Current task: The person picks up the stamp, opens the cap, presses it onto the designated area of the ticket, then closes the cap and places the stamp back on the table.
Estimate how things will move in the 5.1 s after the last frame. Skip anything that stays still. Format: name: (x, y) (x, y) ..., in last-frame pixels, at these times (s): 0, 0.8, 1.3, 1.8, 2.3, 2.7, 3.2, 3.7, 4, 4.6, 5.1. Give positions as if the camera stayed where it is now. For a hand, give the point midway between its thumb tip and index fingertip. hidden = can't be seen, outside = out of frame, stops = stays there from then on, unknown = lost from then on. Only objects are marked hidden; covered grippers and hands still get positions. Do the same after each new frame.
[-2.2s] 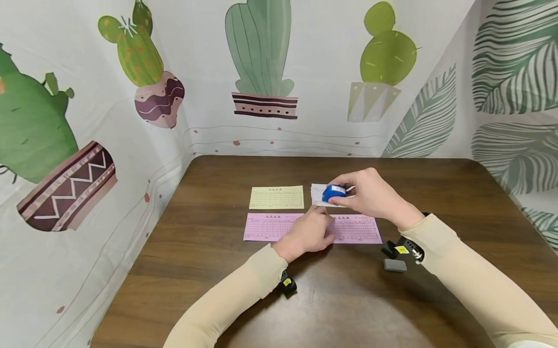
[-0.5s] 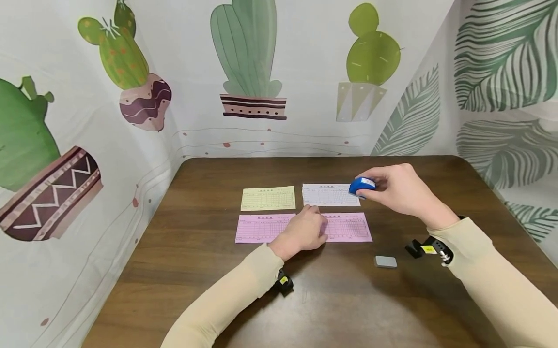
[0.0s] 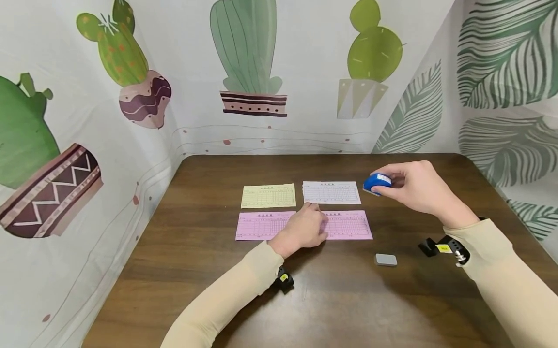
blue stamp: (378, 183) (374, 201) (370, 212) (366, 222) (364, 225) (364, 226) stops
right hand: (375, 185) (372, 206) (368, 218) (362, 227) (360, 230) (360, 231) stops

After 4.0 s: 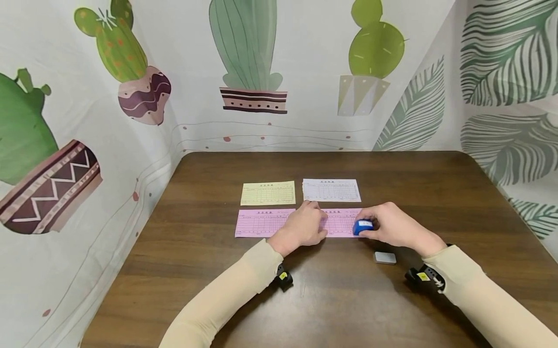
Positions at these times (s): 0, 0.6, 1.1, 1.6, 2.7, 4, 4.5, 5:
blue stamp: (363, 227) (363, 228) (363, 228) (362, 229) (363, 228) (372, 212) (374, 206) (380, 201)
right hand: (359, 233) (360, 233) (360, 233) (360, 234) (360, 234) (370, 217) (373, 211) (377, 205)

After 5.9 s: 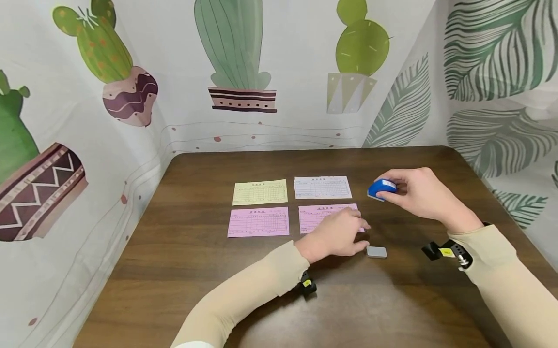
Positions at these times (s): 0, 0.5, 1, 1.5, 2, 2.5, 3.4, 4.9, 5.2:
blue stamp: (382, 189) (384, 187) (386, 189) (382, 189) (366, 194) (360, 197) (358, 199) stops
gray stamp cap: (377, 251) (379, 251) (370, 236) (343, 207) (347, 203) (344, 201) stops
left hand: (369, 237) (386, 253) (375, 238) (350, 210) (350, 205) stops
right hand: (379, 191) (383, 190) (384, 191) (380, 193) (365, 198) (358, 202) (357, 203) stops

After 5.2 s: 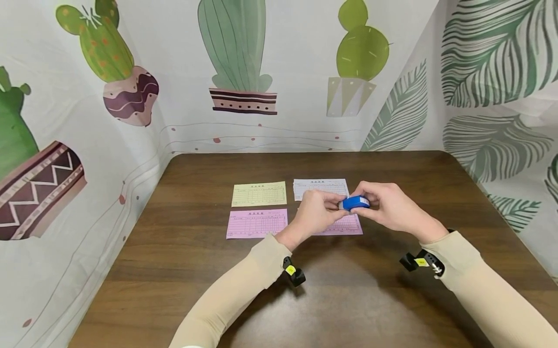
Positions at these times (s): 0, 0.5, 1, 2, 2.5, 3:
blue stamp: (356, 203) (354, 197) (354, 196) (374, 194) (387, 199) (393, 208)
gray stamp cap: (341, 205) (340, 200) (340, 200) (366, 202) (379, 208) (387, 216)
left hand: (350, 206) (348, 202) (348, 200) (324, 197) (299, 194) (281, 193)
right hand: (356, 209) (354, 202) (354, 202) (371, 199) (383, 203) (389, 211)

